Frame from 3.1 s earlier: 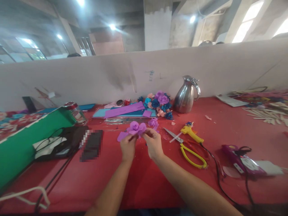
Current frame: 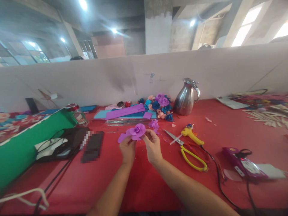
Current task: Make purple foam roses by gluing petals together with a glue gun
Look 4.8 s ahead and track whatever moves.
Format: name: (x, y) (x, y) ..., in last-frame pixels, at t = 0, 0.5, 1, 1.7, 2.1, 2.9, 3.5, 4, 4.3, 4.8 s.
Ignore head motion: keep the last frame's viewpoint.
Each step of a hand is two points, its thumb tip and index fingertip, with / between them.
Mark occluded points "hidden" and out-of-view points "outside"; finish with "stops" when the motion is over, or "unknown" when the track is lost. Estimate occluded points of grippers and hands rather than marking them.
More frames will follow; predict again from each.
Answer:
purple foam rose: (136, 131) (137, 130) (137, 129) (141, 129) (142, 128) (138, 129) (138, 129) (138, 129) (137, 129) (134, 130)
left hand: (137, 136)/(138, 137) (138, 136)/(138, 135) (140, 136)/(139, 134) (142, 137)/(143, 135) (139, 137)/(141, 136) (138, 136)/(137, 136) (137, 135)/(135, 128) (137, 135)/(129, 124) stops
right hand: (142, 134)/(142, 133) (139, 138)/(141, 132) (139, 138)/(139, 132) (141, 136)/(141, 136) (141, 133)/(143, 135) (138, 136)/(140, 139) (137, 137)/(138, 138) (138, 137)/(139, 139) (139, 137)/(137, 137) (141, 135)/(138, 136)

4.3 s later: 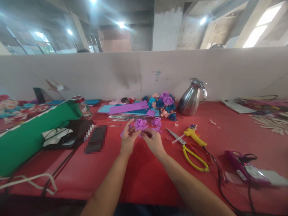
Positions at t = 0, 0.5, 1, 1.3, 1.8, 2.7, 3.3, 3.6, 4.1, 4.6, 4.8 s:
purple foam rose: (140, 125) (138, 126) (139, 127) (140, 129) (140, 135) (142, 133) (144, 133) (142, 132) (140, 129) (136, 127) (137, 124)
left hand: (140, 130)/(133, 119) (139, 130)/(133, 119) (140, 131)/(134, 119) (142, 133)/(140, 130) (142, 138)/(138, 138) (142, 136)/(141, 133) (144, 137)/(144, 135) (142, 135)/(140, 134) (140, 133)/(138, 132) (140, 132)/(138, 130) (138, 130)/(138, 130)
right hand: (142, 133)/(140, 132) (144, 131)/(142, 132) (141, 132)/(140, 134) (142, 134)/(142, 137) (142, 135)/(140, 138) (151, 125)/(149, 131) (151, 124)/(152, 130) (155, 120)/(153, 127) (152, 122)/(151, 130) (141, 134)/(140, 131) (140, 133)/(140, 130)

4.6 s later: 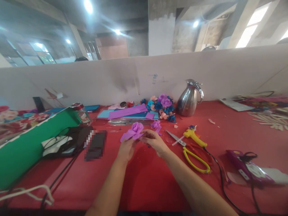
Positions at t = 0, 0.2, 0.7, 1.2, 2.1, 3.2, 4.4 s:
purple foam rose: (135, 131) (136, 128) (133, 130) (136, 133) (138, 131) (138, 130) (114, 124)
left hand: (139, 136)/(138, 134) (138, 134)/(138, 134) (138, 135)/(137, 138) (141, 138)/(141, 135) (143, 137)/(141, 134) (141, 135)/(141, 133) (118, 128)/(118, 130)
right hand: (140, 138)/(140, 134) (139, 137)/(139, 134) (140, 137)/(138, 133) (139, 138)/(140, 138) (144, 135)/(142, 135) (143, 138)/(139, 135) (150, 139)/(149, 134)

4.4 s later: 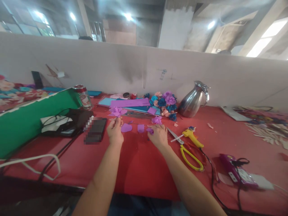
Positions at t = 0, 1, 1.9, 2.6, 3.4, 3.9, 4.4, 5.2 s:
purple foam rose: (117, 112) (138, 118) (134, 116) (131, 115) (131, 114) (132, 115) (132, 115) (135, 120)
purple foam petal: (151, 130) (147, 124) (151, 122) (147, 126) (144, 131) (144, 133) (144, 133) (145, 128)
left hand: (121, 116)/(120, 119) (140, 124)/(138, 125) (137, 122)/(135, 123) (134, 121)/(132, 122) (133, 121)/(131, 122) (134, 121)/(132, 122) (135, 121)/(133, 123) (143, 127)/(138, 126)
right hand: (150, 132)/(149, 127) (151, 123)/(152, 124) (155, 122)/(154, 122) (148, 132)/(145, 129) (146, 135)/(144, 134) (147, 133)/(145, 133) (148, 130)/(146, 131) (148, 126)/(150, 125)

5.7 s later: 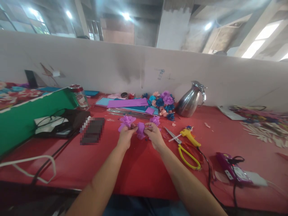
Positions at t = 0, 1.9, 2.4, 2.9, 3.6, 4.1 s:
purple foam rose: (127, 121) hidden (142, 130) (149, 133) stops
yellow glue gun: (188, 134) (188, 134) (187, 134) (201, 135) (169, 156) (172, 155)
purple foam petal: (141, 128) (144, 134) (151, 147) stops
right hand: (144, 130)/(145, 126) (150, 131)/(147, 129) (187, 140)/(190, 137) (194, 147)/(192, 141) (169, 162)/(170, 169) (171, 160)/(172, 165)

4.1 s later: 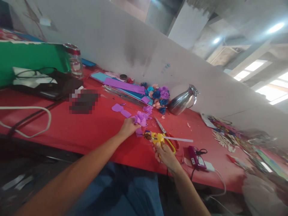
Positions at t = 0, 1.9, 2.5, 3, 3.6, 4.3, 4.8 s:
purple foam rose: (141, 118) (130, 114) (139, 99) (138, 108) (135, 101) (138, 100) (138, 107)
yellow glue gun: (157, 138) (175, 127) stops
purple foam petal: (139, 131) (139, 124) (152, 107) (152, 106) (149, 108) stops
left hand: (139, 125)/(138, 126) (135, 117)/(133, 117) (141, 106)/(139, 107) (139, 113)/(137, 111) (138, 107)/(135, 109) (139, 108)/(135, 107) (140, 110)/(137, 108)
right hand: (155, 142)/(154, 147) (139, 120)/(143, 124) (159, 105)/(155, 108) (158, 105)/(154, 108) (155, 105)/(151, 110) (154, 106)/(150, 110) (153, 106)/(150, 110)

